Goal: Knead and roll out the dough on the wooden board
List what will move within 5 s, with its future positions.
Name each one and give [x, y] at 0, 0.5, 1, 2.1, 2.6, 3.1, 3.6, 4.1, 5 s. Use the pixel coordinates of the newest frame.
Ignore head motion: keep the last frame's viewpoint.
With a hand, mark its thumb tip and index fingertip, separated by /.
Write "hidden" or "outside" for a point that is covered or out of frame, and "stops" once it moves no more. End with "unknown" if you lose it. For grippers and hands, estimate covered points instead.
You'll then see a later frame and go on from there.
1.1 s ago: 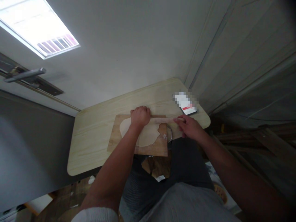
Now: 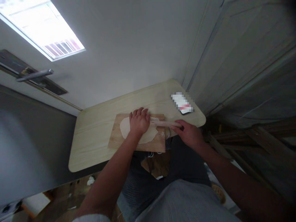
wooden rolling pin: [160, 123] [156, 134] [153, 143] [149, 133] [146, 133] [142, 125] [140, 119] [141, 130] [140, 123]
left hand: [148, 115]/[148, 110] [146, 132]/[143, 122] [140, 147]/[139, 140] [138, 126]/[136, 120] [132, 129]/[133, 124] [129, 131]/[130, 127] [125, 124]/[127, 123] [125, 132]/[127, 131] [121, 123]/[124, 117]
right hand: [172, 127]/[175, 124] [172, 140]/[173, 133] [170, 147]/[169, 141] [160, 135]/[162, 125] [142, 149]/[142, 132] [137, 128]/[139, 118] [134, 116]/[135, 109] [138, 138]/[140, 123] [132, 127]/[135, 114]

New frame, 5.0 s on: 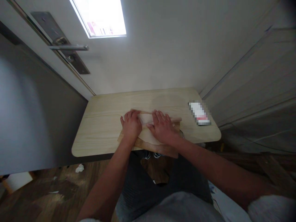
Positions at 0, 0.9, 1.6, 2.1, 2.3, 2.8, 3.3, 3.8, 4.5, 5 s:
wooden rolling pin: [156, 122] [154, 113] [153, 110] [154, 118] [155, 119] [157, 128] [156, 126] [157, 120] [158, 128] [160, 134]
left hand: [137, 118]/[140, 112] [139, 108]/[140, 106] [139, 105]/[140, 104] [142, 114]/[142, 108] [143, 118]/[143, 110] [145, 131]/[147, 122] [147, 131]/[149, 126] [153, 117]/[151, 110] [154, 125]/[154, 116] [156, 133]/[154, 123]
right hand: [148, 124]/[153, 112] [144, 108]/[145, 102] [143, 103]/[146, 100] [145, 114]/[150, 106] [146, 118]/[152, 109] [143, 141]/[154, 121] [158, 125]/[160, 116] [157, 116]/[159, 109] [159, 125]/[164, 114] [161, 135]/[165, 123]

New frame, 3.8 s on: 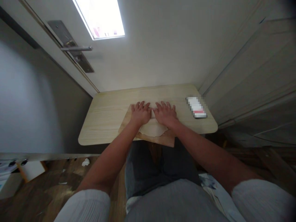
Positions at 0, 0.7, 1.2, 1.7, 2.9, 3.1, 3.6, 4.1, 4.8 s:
wooden rolling pin: [154, 113] [155, 120] [156, 126] [156, 132] [158, 141] [158, 142] [163, 134] [172, 128] [178, 126]
left hand: [151, 111]/[149, 104] [151, 117]/[151, 109] [153, 124]/[152, 115] [153, 129]/[153, 120] [151, 142]/[151, 130] [152, 145]/[151, 132] [155, 135]/[156, 126] [140, 114]/[139, 109] [142, 115]/[140, 114]
right hand: [154, 110]/[157, 104] [156, 117]/[160, 108] [157, 126]/[162, 116] [156, 135]/[163, 122] [158, 155]/[161, 140] [159, 157]/[161, 142] [171, 142]/[170, 136] [173, 140]/[177, 135] [174, 137]/[178, 132]

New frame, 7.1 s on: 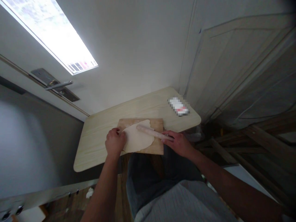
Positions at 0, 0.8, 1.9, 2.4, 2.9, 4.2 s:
wooden rolling pin: [155, 134] [158, 136] [158, 135] [161, 143] [166, 141] [163, 146]
left hand: [123, 131]/[121, 130] [150, 119]/[149, 119] [149, 119]/[148, 117] [149, 124]/[148, 121] [157, 123]/[152, 119] [152, 125]/[150, 123]
right hand: [163, 140]/[161, 135] [165, 141]/[169, 142] [165, 141]/[169, 143] [170, 150]/[172, 149] [174, 145]/[177, 142] [171, 152]/[174, 152]

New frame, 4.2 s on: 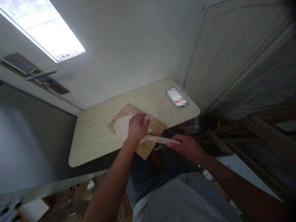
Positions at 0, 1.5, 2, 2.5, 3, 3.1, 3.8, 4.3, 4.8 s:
wooden rolling pin: [160, 139] [166, 132] [166, 127] [166, 131] [164, 138] [162, 139] [162, 138] stops
left hand: [148, 118]/[146, 116] [153, 115]/[150, 111] [155, 110]/[152, 111] [153, 115]/[151, 110] [152, 127]/[149, 118] [152, 131]/[149, 121] [127, 120]/[124, 117] [130, 123]/[129, 121] [122, 128]/[122, 127]
right hand: [168, 144]/[171, 145] [173, 134]/[178, 133] [174, 126]/[179, 129] [175, 131]/[179, 135] [173, 142]/[179, 143] [173, 145]/[178, 145] [171, 147]/[174, 150] [169, 149]/[172, 152] [168, 150]/[173, 153]

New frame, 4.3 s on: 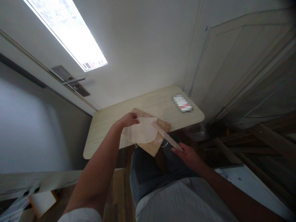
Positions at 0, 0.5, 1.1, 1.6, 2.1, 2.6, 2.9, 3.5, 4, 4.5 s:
wooden rolling pin: [167, 137] [167, 137] [162, 141] [164, 135] [159, 132] [163, 135] [161, 139] [163, 136] [163, 135] [166, 134]
left hand: [139, 123]/[138, 121] [132, 127]/[131, 126] [135, 134]/[134, 131] [135, 135]/[135, 134] [137, 135]/[137, 135] [139, 136]/[140, 140] [138, 136]/[135, 136] [135, 134]/[136, 136] [150, 120]/[150, 117] [158, 117]/[159, 113]
right hand: [173, 149]/[177, 153] [172, 150]/[177, 154] [166, 155]/[171, 159] [169, 148]/[175, 153] [164, 143]/[169, 148] [168, 146]/[173, 150] [170, 147]/[174, 152] [172, 141]/[175, 144] [172, 138]/[174, 142] [171, 139]/[177, 141]

